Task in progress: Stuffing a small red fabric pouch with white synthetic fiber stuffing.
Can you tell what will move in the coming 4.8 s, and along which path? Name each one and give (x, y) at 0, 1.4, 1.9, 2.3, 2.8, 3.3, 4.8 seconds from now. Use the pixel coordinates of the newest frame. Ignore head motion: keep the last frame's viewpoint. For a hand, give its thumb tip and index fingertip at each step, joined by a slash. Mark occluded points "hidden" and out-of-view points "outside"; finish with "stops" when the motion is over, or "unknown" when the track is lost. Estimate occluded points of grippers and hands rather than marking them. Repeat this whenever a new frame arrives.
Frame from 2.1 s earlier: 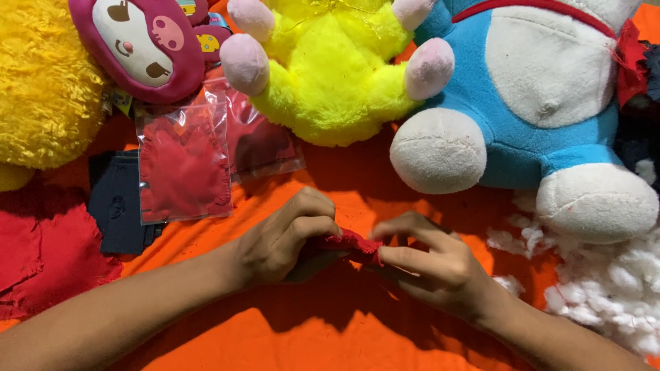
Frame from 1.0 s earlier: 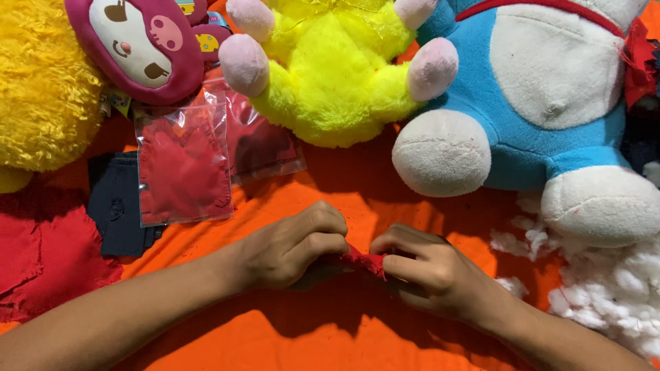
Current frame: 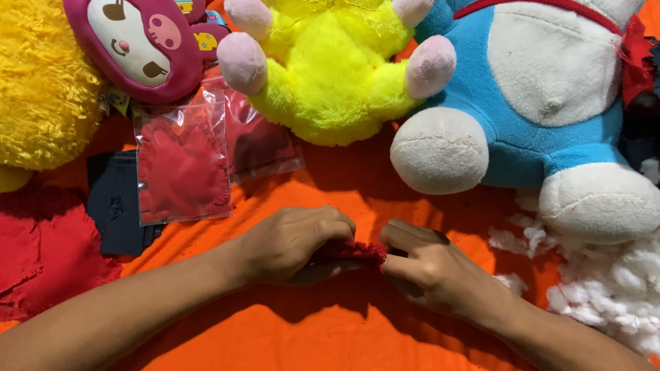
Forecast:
small red fabric pouch: (351, 253) (349, 254) (348, 255) (350, 245) (356, 268) (354, 278) (346, 243)
left hand: (349, 263)/(348, 238) (352, 269)/(340, 234) (352, 280)/(340, 233) (349, 257)/(352, 217) (349, 277)/(363, 249) (340, 290)/(361, 260) (349, 267)/(356, 236)
right hand: (388, 259)/(389, 270) (370, 279)/(372, 272) (380, 260)/(400, 275) (389, 254)/(401, 268) (383, 247)/(391, 270) (383, 256)/(399, 279) (379, 277)/(397, 275)

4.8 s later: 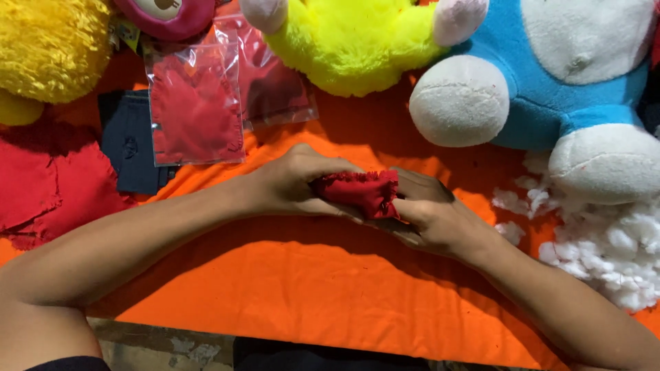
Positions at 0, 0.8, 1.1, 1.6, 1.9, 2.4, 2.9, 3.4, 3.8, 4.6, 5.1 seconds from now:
small red fabric pouch: (359, 193) (357, 194) (358, 182) (361, 188) (361, 196) (357, 195) (357, 203) (357, 213) (360, 189) (359, 176) (360, 178)
white fiber stuffing clump: (509, 232) (509, 232) (509, 232) (509, 232) (509, 232) (509, 232) (509, 232) (509, 232) (509, 232) (500, 221) (494, 215)
left hand: (361, 215)/(371, 185) (360, 227)/(370, 186) (354, 179)/(356, 180) (368, 193)/(354, 192) (353, 163)/(342, 188) (352, 166)/(334, 180) (354, 182)/(360, 181) (355, 199)/(364, 182) (366, 209)/(363, 190) (362, 183)/(324, 183) (363, 186)/(330, 183)
right hand: (388, 227)/(405, 226) (356, 230)/(375, 225) (369, 219)/(381, 214) (363, 231)/(384, 214) (363, 232)/(377, 211) (360, 239)/(371, 210) (354, 250)/(360, 210) (351, 254)/(368, 229) (363, 218)/(383, 213) (496, 221)/(496, 192) (492, 226)/(478, 214)

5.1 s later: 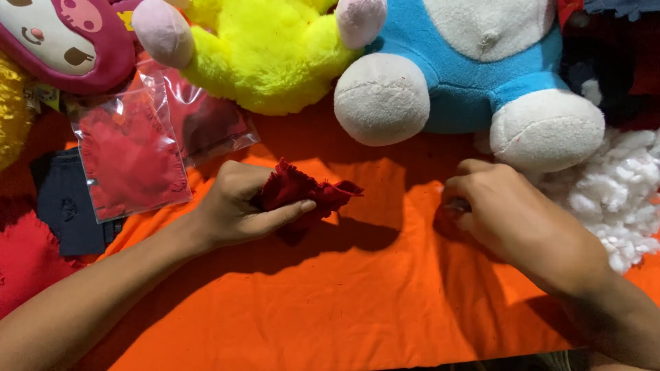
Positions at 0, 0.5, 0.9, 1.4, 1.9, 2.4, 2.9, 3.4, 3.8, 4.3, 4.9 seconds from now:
small red fabric pouch: (305, 196) (307, 215) (313, 220) (301, 210) (297, 206) (305, 208) (303, 213) (300, 217) (304, 220) (306, 211) (306, 217)
white fiber stuffing clump: (456, 204) (348, 182) (324, 192) (317, 187) (293, 164) (304, 171) stops
small white fiber tuft: hidden hidden hidden (373, 204) (359, 203) (360, 207) (344, 214) (350, 213) hidden hidden hidden
left hand: (310, 203)/(275, 208) (308, 239)/(312, 211) (307, 244)/(320, 204) (309, 235)/(319, 201) (289, 221)/(305, 167) (296, 214)/(313, 194) (294, 207)/(313, 201) (300, 204)/(319, 207) (308, 229)/(315, 199) (314, 216)/(314, 189) (312, 223)/(313, 196)
right hand: (457, 215)/(443, 206) (359, 192)/(364, 182) (349, 206)/(338, 194) (375, 207)/(375, 209) (362, 215)/(366, 209) (367, 215)/(372, 202) (360, 224)/(353, 215) (353, 215)/(350, 203) (343, 218)/(331, 214) (356, 206)/(340, 218) (346, 215)/(352, 226)

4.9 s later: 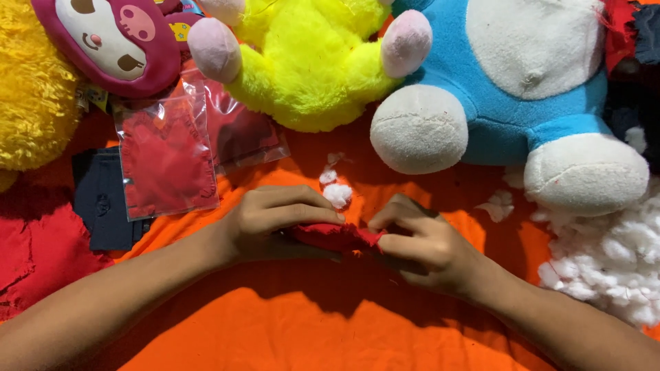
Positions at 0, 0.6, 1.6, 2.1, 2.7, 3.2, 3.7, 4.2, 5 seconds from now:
small red fabric pouch: (332, 237) (336, 247) (340, 238) (339, 243) (340, 238) (341, 236) (335, 247) (345, 256) (343, 242)
white fiber stuffing clump: (336, 194) (336, 194) (336, 194) (336, 194) (336, 194) (336, 194) (336, 194) (352, 230) (364, 220)
left hand: (339, 245)/(341, 218) (329, 258)/(342, 231) (355, 261)/(328, 218) (334, 282)/(308, 229) (333, 236)/(312, 238) (331, 243)/(336, 232) (328, 254)/(320, 236) (337, 273)/(343, 239) (332, 248)/(343, 221)
right hand: (371, 240)/(376, 250) (363, 254)/(381, 261) (368, 250)/(364, 257) (373, 255)/(375, 268) (358, 263)/(363, 268) (361, 272)/(369, 269) (387, 248)/(385, 242) (363, 236)/(367, 216) (384, 213)/(378, 207)

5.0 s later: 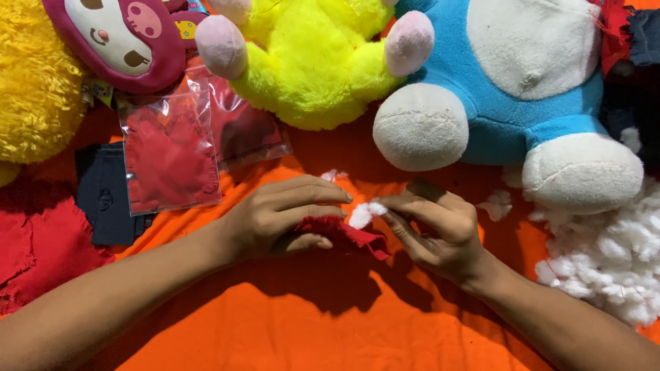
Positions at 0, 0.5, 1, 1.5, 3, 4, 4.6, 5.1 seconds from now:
small red fabric pouch: (343, 236) (346, 272) (343, 249) (336, 232) (336, 223) (335, 234) (336, 251) (298, 165)
white fiber stuffing clump: (365, 213) (359, 237) (343, 224) (346, 211) (383, 214) (352, 209) (369, 219) (382, 215)
left hand: (333, 242)/(344, 216) (330, 264)/(352, 244) (331, 254)/(340, 233) (331, 243)/(341, 213) (334, 230)/(341, 205) (333, 238)/(343, 217) (336, 258)/(336, 230) (328, 204)/(285, 157)
right hand: (384, 209)/(378, 203) (367, 231)/(363, 234) (377, 235)/(341, 219) (386, 232)/(351, 205) (385, 222)/(367, 225) (369, 246)/(355, 209) (367, 250)/(347, 221) (368, 222)/(365, 217)

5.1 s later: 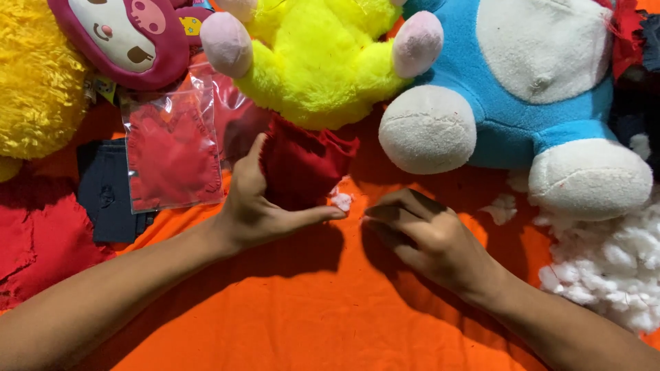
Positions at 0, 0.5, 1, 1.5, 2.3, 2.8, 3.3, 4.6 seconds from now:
small red fabric pouch: (304, 165) (337, 204) (337, 219) (344, 237) (347, 254) (335, 233) (330, 268) (338, 241)
white fiber stuffing clump: (392, 221) (405, 217) (383, 223) (379, 249) hidden hidden hidden hidden
left hand: (333, 206)/(292, 157) (335, 212)/(331, 187) (345, 231)/(340, 198) (335, 240)/(348, 214) (320, 240)/(340, 231) (328, 247)/(324, 221) (309, 257)/(330, 245) (333, 260)/(328, 224)
right hand: (374, 224)/(371, 219) (408, 217)/(411, 213) (395, 223)/(392, 224) (377, 259)/(373, 244) (367, 264)/(378, 263) (374, 240)/(370, 215) (361, 251)/(375, 259) (371, 235)/(375, 220)

